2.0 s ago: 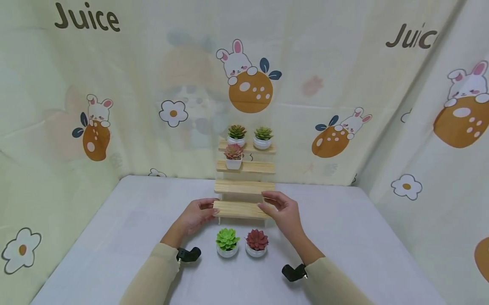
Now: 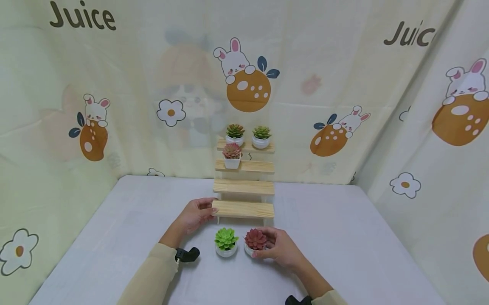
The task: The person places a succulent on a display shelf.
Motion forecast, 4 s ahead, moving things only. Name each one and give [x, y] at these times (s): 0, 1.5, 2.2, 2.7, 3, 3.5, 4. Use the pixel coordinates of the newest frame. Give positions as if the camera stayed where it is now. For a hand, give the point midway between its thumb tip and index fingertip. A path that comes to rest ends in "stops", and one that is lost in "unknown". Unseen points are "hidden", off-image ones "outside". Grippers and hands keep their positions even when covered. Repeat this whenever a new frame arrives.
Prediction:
dark red succulent in round white pot: [256, 242] [256, 241] [257, 226] [261, 211] [261, 202] [262, 188] [263, 177]
right hand: [260, 240] [260, 238] [262, 223] [266, 208] [267, 200] [269, 187] [270, 176]

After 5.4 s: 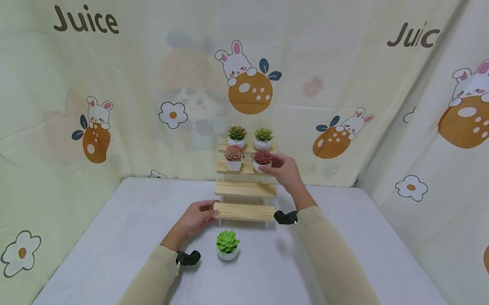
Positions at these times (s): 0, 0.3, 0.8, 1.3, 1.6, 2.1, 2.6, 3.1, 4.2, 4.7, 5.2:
bright green succulent in round white pot: [228, 245] [228, 245] [228, 245] [228, 245] [228, 245] [228, 245] [228, 245] [228, 245] [227, 245] [228, 243] [232, 232]
right hand: [269, 162] [269, 161] [270, 161] [276, 165] [278, 177] [269, 209] [249, 239] [238, 244] [233, 244] [235, 241] [238, 230]

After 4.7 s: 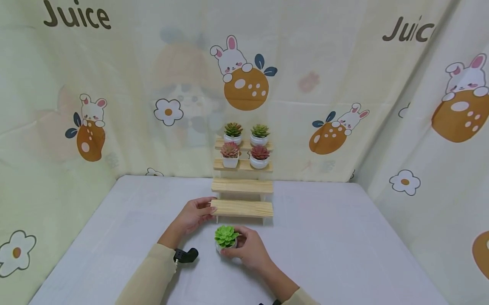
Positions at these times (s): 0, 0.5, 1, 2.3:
bright green succulent in round white pot: [226, 239] [229, 228] [231, 214] [231, 182]
right hand: [233, 237] [236, 226] [238, 212] [239, 181]

